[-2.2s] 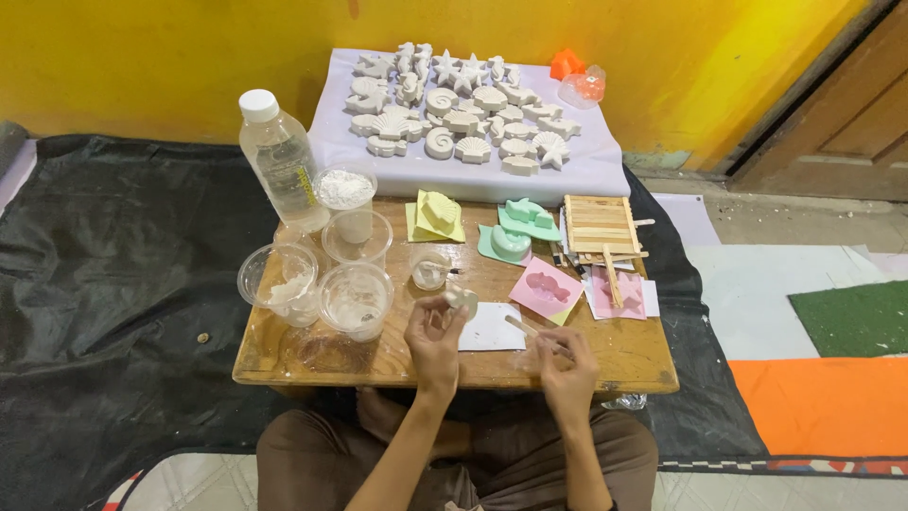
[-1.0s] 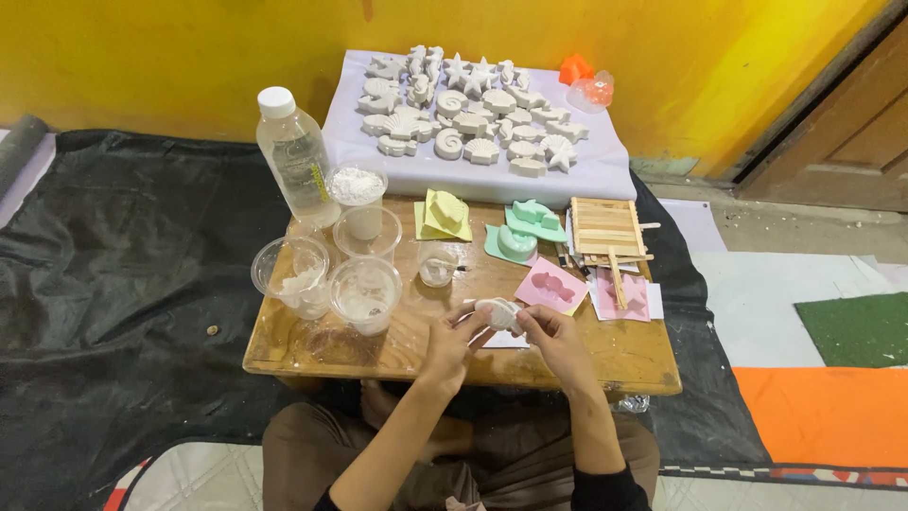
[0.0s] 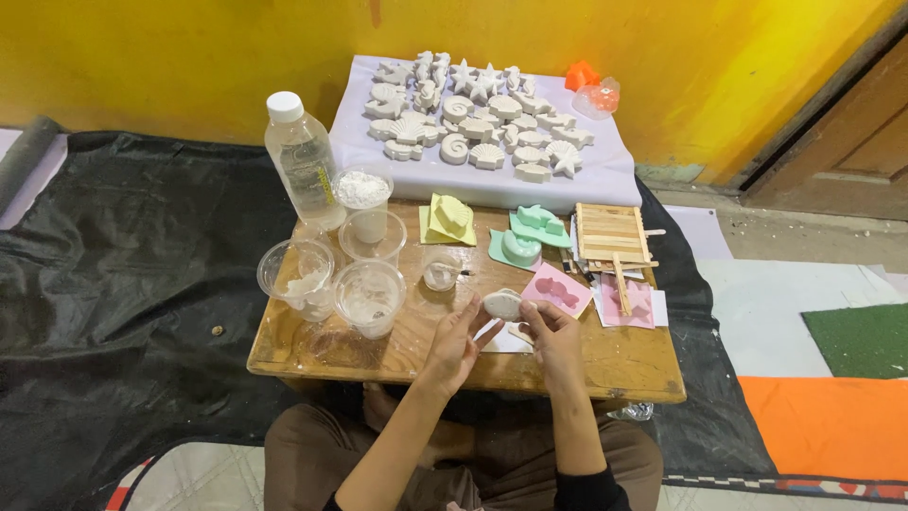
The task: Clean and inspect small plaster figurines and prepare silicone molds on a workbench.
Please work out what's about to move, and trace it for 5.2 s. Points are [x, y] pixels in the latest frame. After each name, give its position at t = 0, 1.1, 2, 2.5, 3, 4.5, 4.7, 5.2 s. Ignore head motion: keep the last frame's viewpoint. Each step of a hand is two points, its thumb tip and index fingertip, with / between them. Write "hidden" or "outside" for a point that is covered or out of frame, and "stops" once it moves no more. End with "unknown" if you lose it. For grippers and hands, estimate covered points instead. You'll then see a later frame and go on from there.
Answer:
white plaster fish figurine: [504, 305] [505, 307] [510, 304] [514, 311] [511, 301] [524, 151] [529, 155] [549, 157]
left hand: [480, 294]/[494, 301] [486, 297]/[494, 301] [485, 296]/[487, 295] [486, 304]/[490, 298] [488, 301]/[483, 292] [466, 327]/[467, 330] [468, 329]/[471, 330] [466, 307]/[475, 313]
right hand: [522, 303]/[521, 303] [513, 320]/[517, 301] [509, 317]/[527, 291] [516, 321]/[530, 302] [515, 315]/[525, 289] [515, 143]/[523, 141] [519, 146]/[525, 143] [566, 114]/[568, 95]

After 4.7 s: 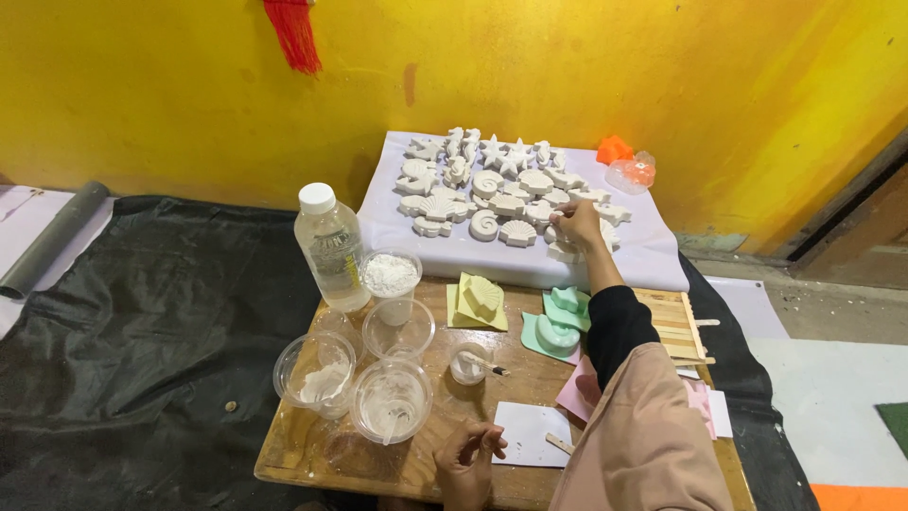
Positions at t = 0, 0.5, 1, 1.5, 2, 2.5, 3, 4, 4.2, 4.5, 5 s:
white plaster fish figurine: [565, 236] [604, 264] stops
white paper card: [532, 434] [532, 434] [532, 434] [532, 434] [532, 434] [568, 477] [555, 492] [558, 498] [561, 501] [564, 502] [589, 493]
pink silicone fish mold: [579, 390] [579, 390] [579, 390] [579, 390] [579, 390] [579, 390] [586, 343] [524, 350] stops
green silicone fish mold: [567, 307] [567, 307] [567, 307] [567, 307] [567, 307] [567, 307] [558, 310] [540, 317] [557, 342] stops
green round silicone mold: [553, 335] [553, 335] [553, 335] [553, 335] [553, 335] [553, 335] [553, 335] [546, 347] [571, 366] [590, 380] [590, 380]
left hand: [496, 430]/[499, 430] [494, 405]/[505, 413] [492, 382]/[492, 379] [528, 398]/[517, 406] [540, 444]/[520, 404] [545, 499]/[537, 413] [533, 472]/[522, 430] [521, 465]/[517, 447] [524, 466]/[518, 448] [527, 462]/[518, 430] [540, 461]/[543, 443]
right hand: [549, 215]/[555, 212] [602, 188]/[603, 169] [723, 405]/[733, 420] [609, 445]/[614, 440] [631, 458]/[630, 455] [645, 444]/[666, 427] [599, 339]/[606, 339] [544, 326]/[542, 328] [566, 358]/[562, 343] [583, 489]/[587, 442] [599, 459]/[602, 447]

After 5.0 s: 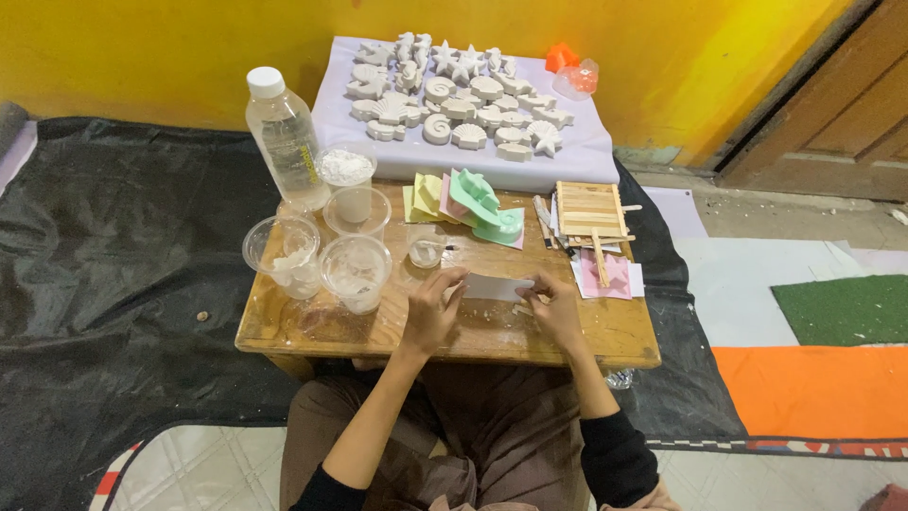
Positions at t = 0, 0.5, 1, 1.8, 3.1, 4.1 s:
white paper card: [495, 288] [564, 282] [563, 303] [511, 308] [381, 289] [449, 322]
plastic cup coated with plaster residue: [355, 273] [355, 273] [355, 273] [368, 267] [337, 293] [402, 268]
left hand: [468, 288]/[470, 274] [462, 299]/[458, 308] [400, 311]/[379, 312] [386, 299]/[342, 279] [356, 309]/[311, 291] [397, 305]/[373, 267]
right hand: [515, 292]/[517, 282] [577, 303]/[585, 303] [584, 327]/[589, 323] [509, 330]/[523, 317] [376, 308]/[387, 295] [429, 284]/[428, 263]

